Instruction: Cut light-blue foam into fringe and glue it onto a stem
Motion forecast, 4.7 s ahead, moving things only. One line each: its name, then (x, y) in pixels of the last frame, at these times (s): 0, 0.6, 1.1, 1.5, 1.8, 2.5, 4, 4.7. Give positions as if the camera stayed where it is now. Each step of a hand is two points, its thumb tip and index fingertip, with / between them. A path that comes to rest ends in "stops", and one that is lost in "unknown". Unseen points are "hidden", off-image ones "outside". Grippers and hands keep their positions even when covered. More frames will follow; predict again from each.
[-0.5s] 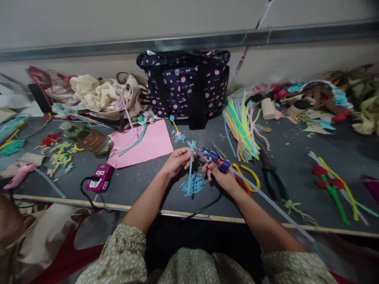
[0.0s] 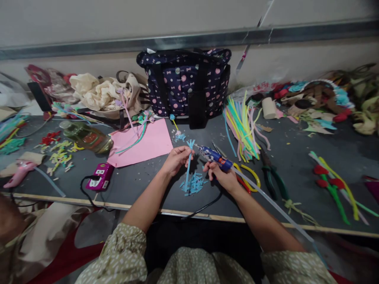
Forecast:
blue hot glue gun: (215, 158) (214, 159) (214, 159) (214, 159) (214, 159) (213, 161) (212, 160) (206, 160)
left hand: (192, 149)/(193, 154) (193, 151)/(194, 155) (193, 151)/(194, 154) (193, 151)/(194, 154) (193, 151)/(193, 155) (193, 151)/(192, 155) (192, 150)/(191, 154) (185, 145)/(185, 148)
right hand: (209, 163)/(208, 166) (207, 164)/(207, 167) (206, 165)/(209, 169) (206, 166)/(210, 172) (205, 167)/(210, 175) (204, 170)/(208, 174) (204, 168)/(208, 171) (204, 168)/(208, 165)

